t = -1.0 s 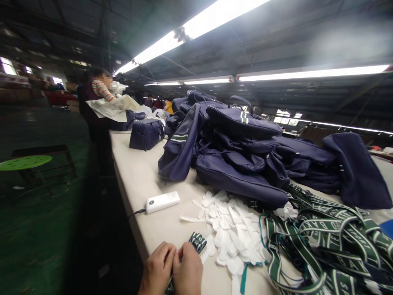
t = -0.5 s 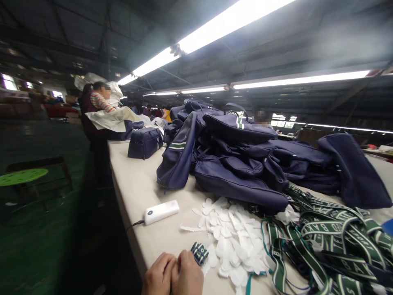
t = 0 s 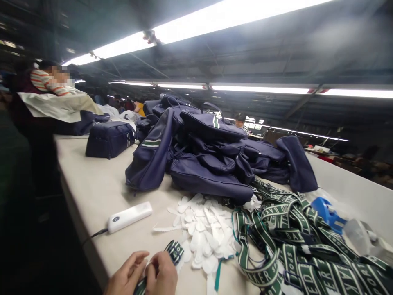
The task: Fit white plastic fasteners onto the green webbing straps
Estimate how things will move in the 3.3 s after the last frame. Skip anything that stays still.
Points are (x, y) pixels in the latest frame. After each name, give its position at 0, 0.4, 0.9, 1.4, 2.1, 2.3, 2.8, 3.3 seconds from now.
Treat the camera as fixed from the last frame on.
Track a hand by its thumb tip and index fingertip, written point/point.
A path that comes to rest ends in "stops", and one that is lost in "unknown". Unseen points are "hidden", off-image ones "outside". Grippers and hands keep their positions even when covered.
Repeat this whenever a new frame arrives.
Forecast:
folded green webbing strap: (161, 265) (152, 272) (153, 250) (149, 278) (156, 279) (158, 280) (174, 256) (172, 261)
white plastic fastener: hidden (147, 268) (148, 259) (146, 262) (156, 257) (157, 259) (166, 246) (163, 253)
right hand: (157, 266)/(151, 271) (155, 271)/(153, 268) (147, 260)/(146, 281) (154, 259)/(153, 282) (173, 258)/(158, 260) (165, 263)/(159, 256) (177, 250)/(174, 241) (175, 244)/(172, 235)

